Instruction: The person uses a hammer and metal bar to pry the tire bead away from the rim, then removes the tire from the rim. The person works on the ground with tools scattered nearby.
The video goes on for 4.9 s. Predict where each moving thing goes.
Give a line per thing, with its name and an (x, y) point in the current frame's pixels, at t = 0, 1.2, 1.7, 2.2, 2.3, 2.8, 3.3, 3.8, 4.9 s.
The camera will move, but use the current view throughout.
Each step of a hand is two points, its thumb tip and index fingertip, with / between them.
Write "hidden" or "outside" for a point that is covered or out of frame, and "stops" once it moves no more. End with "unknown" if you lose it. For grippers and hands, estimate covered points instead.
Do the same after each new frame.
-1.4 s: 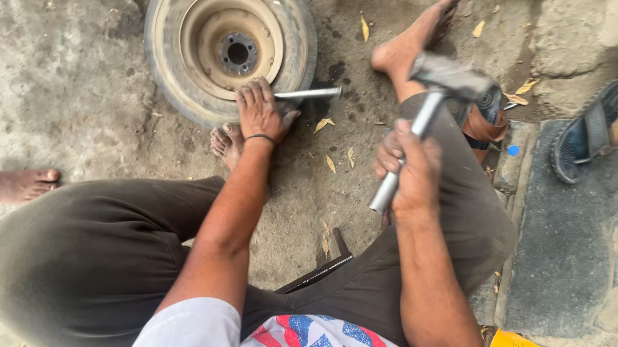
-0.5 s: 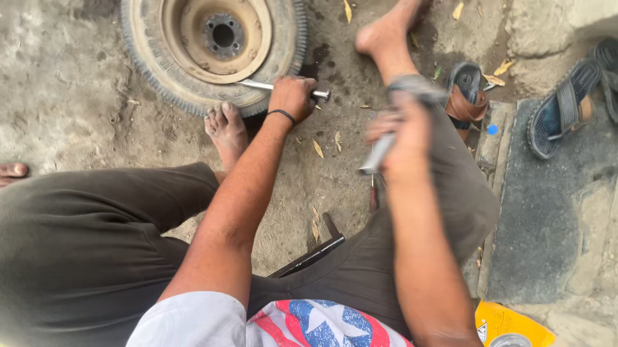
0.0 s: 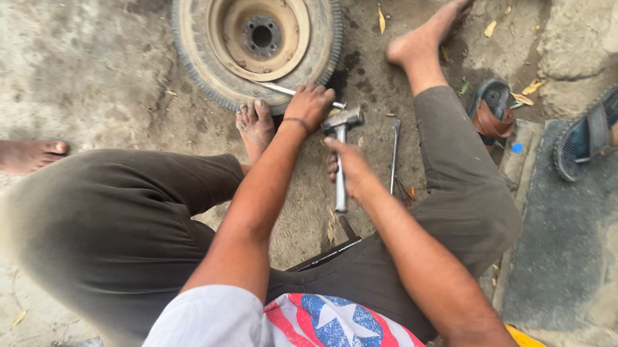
steel hammer: (342, 143) (460, 120) (523, 115) (433, 114) (470, 116) (374, 124) (417, 118) (407, 123) (406, 142)
metal pry bar: (301, 94) (327, 87) (313, 90) (298, 94) (300, 96) (298, 105) (298, 105) (325, 94) (292, 106)
left hand: (323, 105)/(328, 100) (353, 86)/(348, 87) (339, 96)/(337, 96) (321, 105)/(324, 105) (323, 105)/(326, 105) (281, 122)/(269, 73) (318, 101)/(286, 68) (348, 99)/(348, 99) (315, 119)/(319, 118)
right hand: (327, 141)/(335, 148) (451, 113)/(437, 117) (474, 89)/(466, 108) (439, 93)/(426, 112) (443, 98)/(433, 113) (365, 113)/(367, 127) (414, 106)/(409, 120) (392, 121)/(393, 128) (383, 125)/(382, 140)

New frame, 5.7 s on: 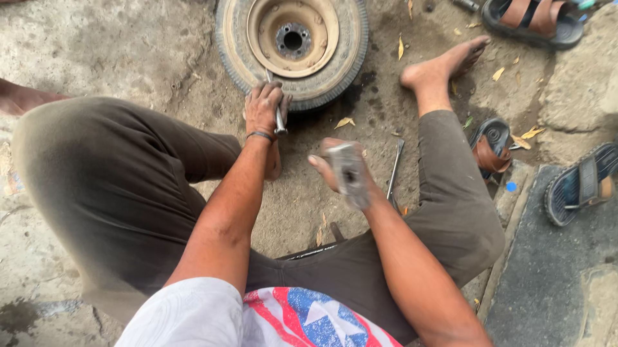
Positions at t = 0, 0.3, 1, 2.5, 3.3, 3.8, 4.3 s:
steel hammer: (350, 175) (307, 160) (416, 116) (363, 123) (389, 96) (446, 207) (381, 162)
metal pry bar: (275, 102) (275, 105) (351, 119) (326, 105) (364, 87) (347, 114) (329, 107)
left hand: (287, 97)/(280, 95) (284, 95)/(279, 89) (353, 119)/(355, 120) (336, 102)/(327, 94) (369, 91)/(352, 64) (360, 102)/(351, 109) (338, 98)/(328, 106)
right hand: (310, 153)/(320, 151) (311, 165)/(317, 162) (380, 115)/(391, 117) (345, 130)/(347, 125) (368, 102)/(373, 100) (395, 151)/(397, 154) (352, 151)/(362, 145)

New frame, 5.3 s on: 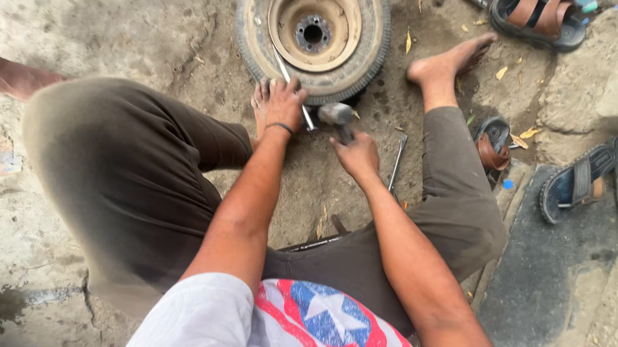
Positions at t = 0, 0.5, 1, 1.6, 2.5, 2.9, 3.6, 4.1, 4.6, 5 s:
steel hammer: (342, 123) (449, 94) (450, 129) (517, 109) (480, 92) (410, 84) (380, 141) (362, 170) stops
metal pry bar: (294, 90) (334, 161) (355, 159) stops
small rubber tire: (313, 33) (313, 33) (337, 41) (332, 67) (318, 56) hidden hidden (418, 80) (429, 84) (414, 79)
rim half with hub plate: (313, 34) (313, 34) (340, 40) (357, 71) (345, 55) (256, 118) (256, 118) (256, 118) (223, 104) (204, 96)
ring-shaped rim half: hidden hidden hidden (359, 75) (349, 64) hidden hidden (386, 83) (411, 78) (390, 69)
left hand: (300, 94)/(305, 92) (348, 154)/(351, 147) (330, 115)/(353, 64) outside/(291, 7) outside unknown
right hand: (333, 140)/(340, 141) (409, 101)/(414, 112) (430, 123)/(426, 130) (496, 102)/(473, 103) (423, 82)/(398, 100) (372, 102)/(374, 112) (370, 136)/(380, 141) (434, 108)/(454, 94) (470, 117)/(472, 105) (437, 98)/(453, 88)

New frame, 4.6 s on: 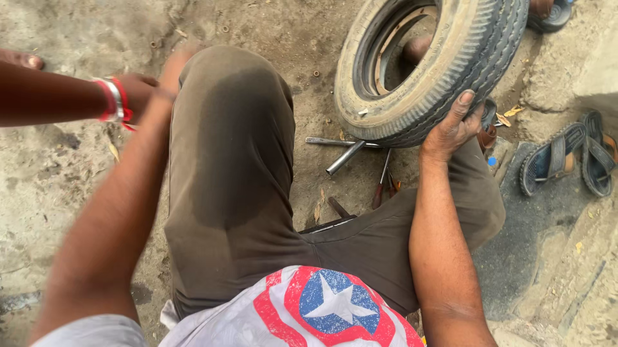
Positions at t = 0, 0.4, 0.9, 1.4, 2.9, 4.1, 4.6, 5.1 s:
steel hammer: (351, 152) (351, 152) (351, 152) (359, 123) (348, 112) stops
metal pry bar: (343, 143) (343, 143) (343, 143) (343, 143) (333, 56) (338, 45) (396, 82) (391, 72)
small rubber tire: (430, 60) (414, 53) (334, 23) outside outside outside outside outside
rim half with hub plate: (190, 82) (166, 69) outside stops
ring-shaped rim half: (406, 48) (384, 38) (377, 17) outside outside outside hidden hidden
left hand: (250, 60)/(246, 50) (220, 103)/(218, 100) unknown
right hand: (469, 96)/(470, 80) (436, 74)/(452, 61) (303, 48)/(355, 21) (358, 124)/(371, 125) (334, 88)/(340, 71) (343, 79)/(354, 77) (391, 117)/(399, 128) (387, 109)/(392, 119)

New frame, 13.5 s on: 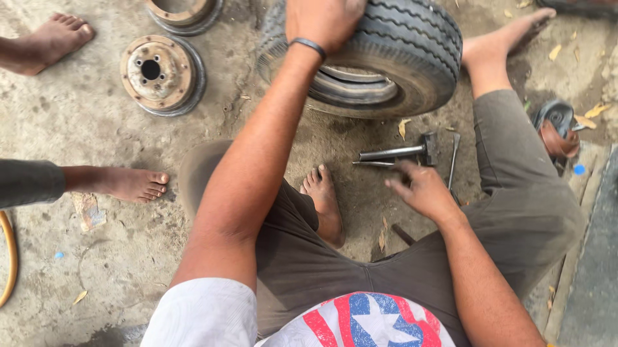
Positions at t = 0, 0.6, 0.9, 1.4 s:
small rubber tire: (359, 53) (351, 59) (351, 63) (339, 46)
left hand: outside/(338, 6) outside (372, 8)/outside outside
right hand: (388, 185)/(395, 171) (377, 179)/(381, 171) (378, 180)/(383, 171) (371, 177)/(375, 170)

